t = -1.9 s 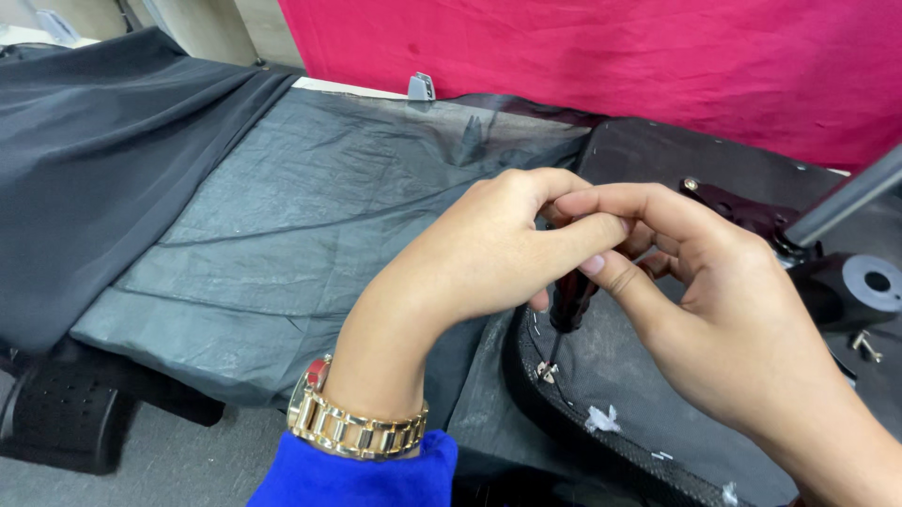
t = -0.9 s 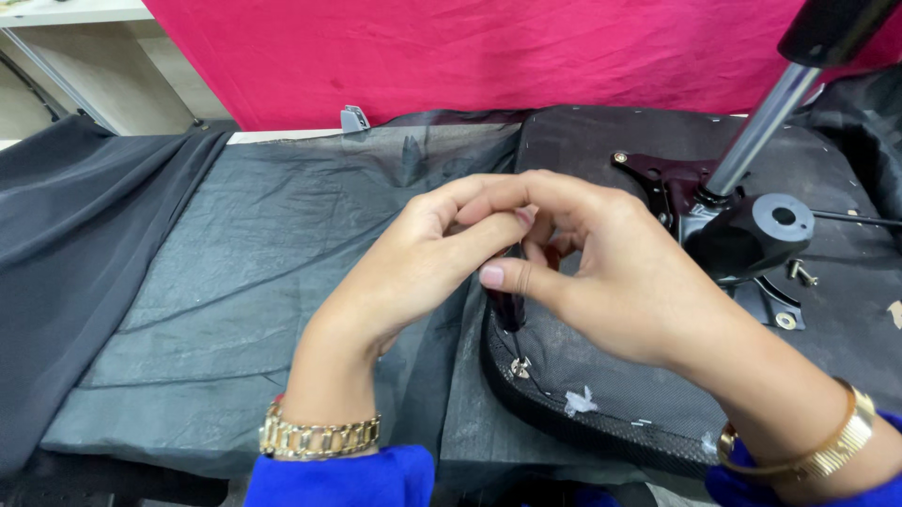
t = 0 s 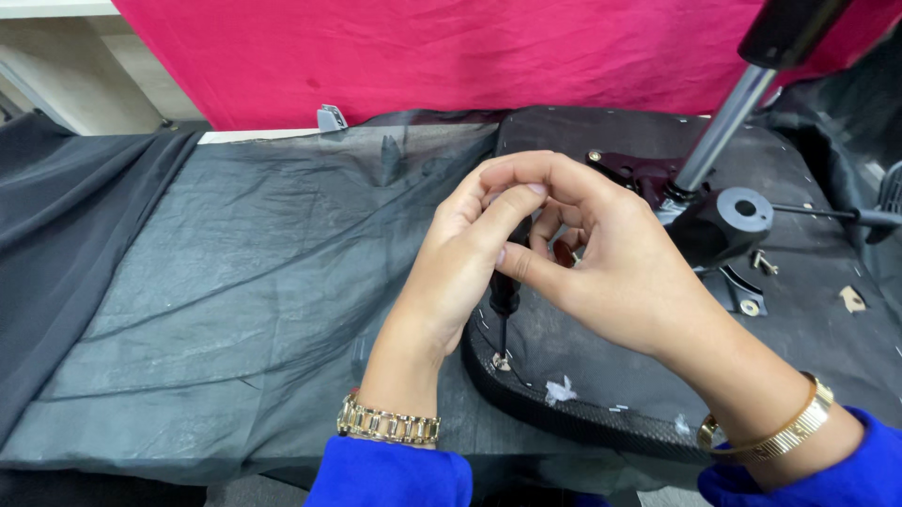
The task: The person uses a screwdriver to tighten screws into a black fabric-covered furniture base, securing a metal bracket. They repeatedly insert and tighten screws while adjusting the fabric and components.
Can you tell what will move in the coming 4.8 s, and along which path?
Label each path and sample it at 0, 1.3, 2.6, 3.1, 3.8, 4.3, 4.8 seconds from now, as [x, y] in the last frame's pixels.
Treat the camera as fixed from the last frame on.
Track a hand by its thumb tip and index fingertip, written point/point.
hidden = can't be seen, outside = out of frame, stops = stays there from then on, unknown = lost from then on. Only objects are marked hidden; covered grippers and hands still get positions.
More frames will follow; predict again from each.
black and red screwdriver: [506, 282] [544, 258] [541, 273] [553, 281] [526, 248] [537, 269] [533, 284]
long metal screw: [502, 361] [537, 367] [540, 345] [561, 338] [552, 336] [550, 337] [539, 352]
left hand: [530, 191]/[550, 167] [584, 213]/[599, 207] [571, 229]/[568, 197] [561, 242]/[580, 213] [551, 233]/[563, 189] [568, 238]/[561, 178] [565, 250]/[561, 194]
right hand: [498, 261]/[485, 192] [544, 281]/[561, 188] [552, 254]/[523, 207] [559, 260]/[534, 200] [528, 262]/[513, 217] [555, 257]/[521, 213] [544, 278]/[510, 233]

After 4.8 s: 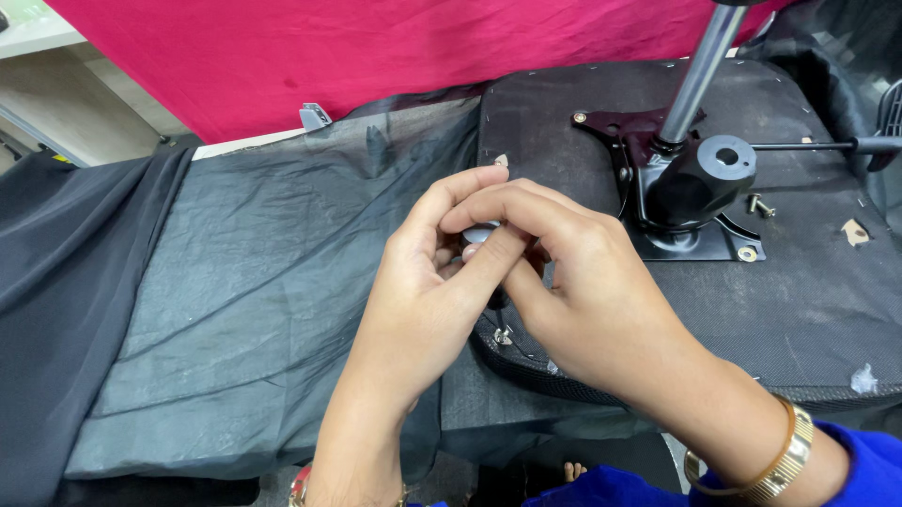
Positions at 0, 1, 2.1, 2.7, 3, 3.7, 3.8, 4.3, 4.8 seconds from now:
black and red screwdriver: [489, 269] [489, 275] [480, 243] [484, 219] [486, 221] [479, 255] [481, 251] [468, 266] [470, 262]
long metal screw: [502, 335] [496, 338] [509, 350] [517, 342] [518, 342] [514, 332] [514, 333] [492, 337] [478, 331]
left hand: [514, 232]/[510, 173] [504, 248]/[493, 189] [523, 235]/[472, 205] [517, 217]/[466, 193] [525, 224]/[467, 196] [517, 250]/[482, 211] [519, 260]/[490, 225] [501, 279]/[499, 238] [503, 283]/[511, 226]
right hand: [499, 262]/[456, 223] [499, 240]/[461, 218] [439, 207]/[452, 177] [458, 156]/[456, 147] [445, 178]/[454, 166] [455, 231]/[437, 209] [477, 226]/[453, 209] [463, 242]/[437, 220] [467, 240]/[452, 229]

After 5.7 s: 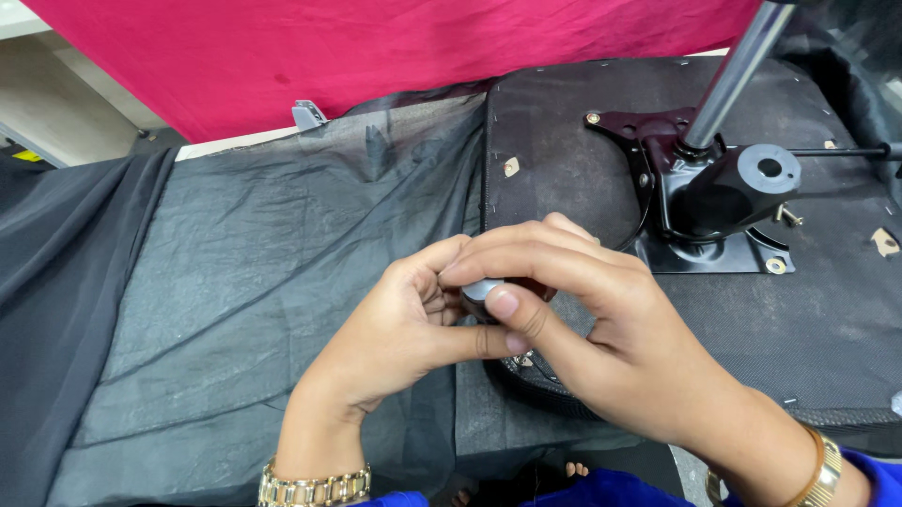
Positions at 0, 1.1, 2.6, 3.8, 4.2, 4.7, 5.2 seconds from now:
black and red screwdriver: [489, 307] [519, 298] [518, 299] [511, 294] [494, 308] [503, 310] [514, 296]
long metal screw: [524, 359] [526, 378] hidden [504, 384] [503, 388] [514, 389] [531, 386]
left hand: [507, 345]/[514, 270] [549, 302]/[515, 253] [549, 284]/[509, 246] [529, 311]/[523, 260] [525, 313]/[520, 259] [531, 306]/[512, 242] [536, 299]/[503, 256]
right hand: [491, 304]/[465, 279] [489, 282]/[490, 251] [508, 285]/[489, 257] [481, 280]/[481, 243] [489, 297]/[469, 267] [494, 294]/[483, 262] [495, 302]/[478, 254]

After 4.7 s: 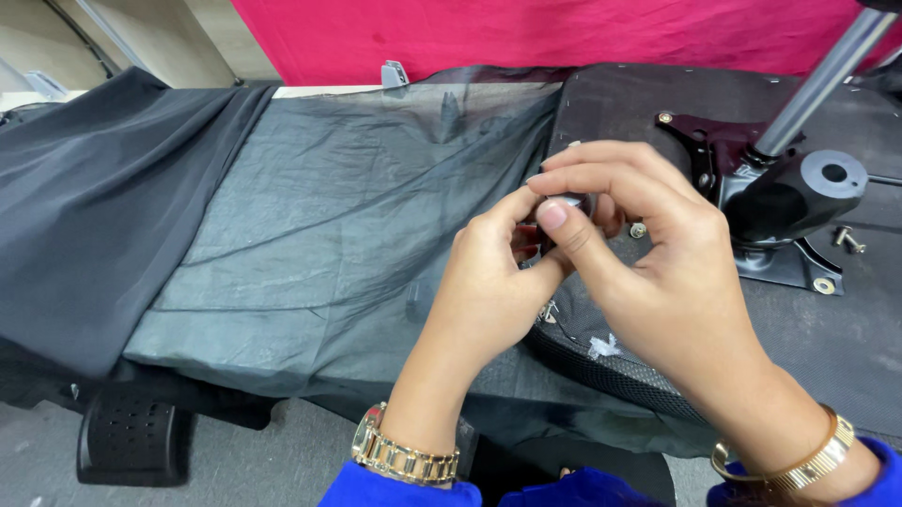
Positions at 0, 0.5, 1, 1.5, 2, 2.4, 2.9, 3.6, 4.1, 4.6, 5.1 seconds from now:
black and red screwdriver: [554, 239] [566, 230] [580, 224] [544, 220] [544, 209] [562, 210] [573, 208] [572, 221] [571, 217] [566, 276] [659, 231]
long metal screw: [550, 310] [598, 320] [569, 318] [544, 317] hidden hidden hidden [562, 301] [558, 297] hidden hidden
left hand: [579, 245]/[572, 190] [585, 241]/[561, 203] [603, 235]/[574, 198] [577, 223]/[549, 191] [575, 216]/[552, 183] [583, 215]/[549, 181] [584, 283]/[549, 240] [584, 310]/[568, 299] [590, 302]/[562, 299] [553, 280]/[547, 285] [569, 299]/[536, 273]
right hand: [552, 212]/[548, 183] [551, 222]/[545, 176] [555, 198]/[565, 173] [528, 201]/[522, 176] [546, 173]/[535, 153] [559, 157]/[545, 139] [567, 160]/[559, 134] [561, 179]/[552, 142] [560, 165]/[570, 127] [524, 260]/[546, 234] [695, 177]/[725, 167]

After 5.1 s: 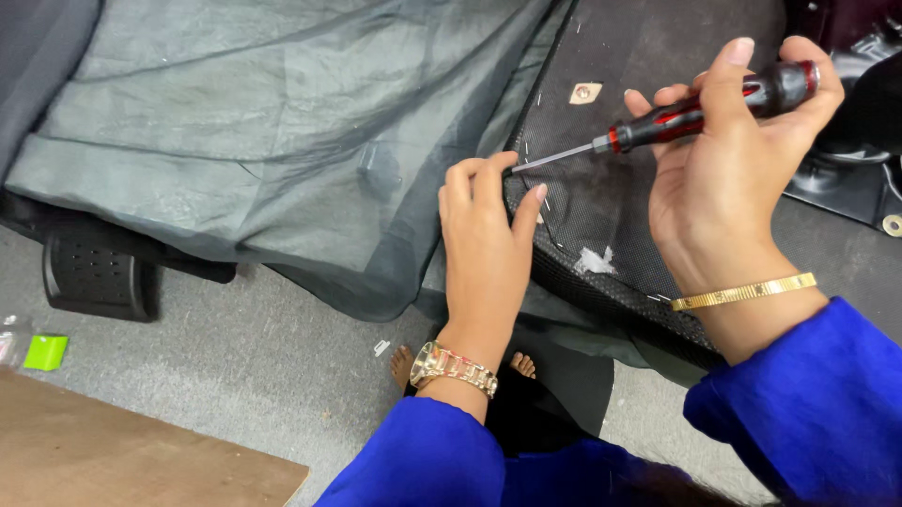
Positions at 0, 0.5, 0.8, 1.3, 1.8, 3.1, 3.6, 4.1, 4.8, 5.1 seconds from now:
black and red screwdriver: [669, 124] [661, 181] [630, 203] [574, 275] [483, 398] [310, 399] [345, 370] [350, 357] [245, 459] [234, 371]
left hand: [541, 191]/[508, 154] [393, 199]/[390, 193] [278, 228]/[307, 225] [259, 284]/[305, 272] [447, 395]/[402, 373] [254, 419]/[240, 400] [287, 438]/[268, 422] [318, 460]/[305, 458] [212, 472]/[247, 463] [215, 365]/[241, 362]
right hand: [740, 49]/[783, 43] [730, 107]/[769, 99] [691, 126]/[717, 119] [537, 208]/[564, 201] [481, 415]/[447, 399] [308, 413]/[290, 395] [358, 387]/[354, 366] [363, 368]/[347, 347] [232, 496]/[218, 479] [210, 403]/[207, 374]

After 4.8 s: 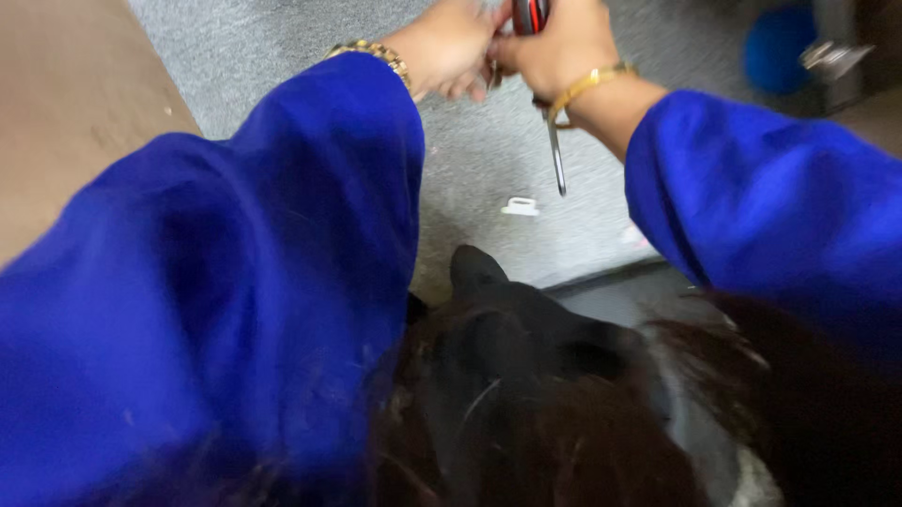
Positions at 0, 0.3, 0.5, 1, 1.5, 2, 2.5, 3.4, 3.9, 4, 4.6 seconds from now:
black and red screwdriver: [537, 49] [673, 1] [765, 19] outside outside outside outside outside outside outside outside
long metal screw: [495, 75] hidden hidden hidden hidden hidden outside stops
left hand: [492, 15]/[493, 52] outside/[619, 7] outside/[716, 22] outside/[887, 68] outside outside outside outside outside outside outside
right hand: [498, 47]/[510, 24] outside outside [891, 51]/outside outside outside outside outside outside outside outside

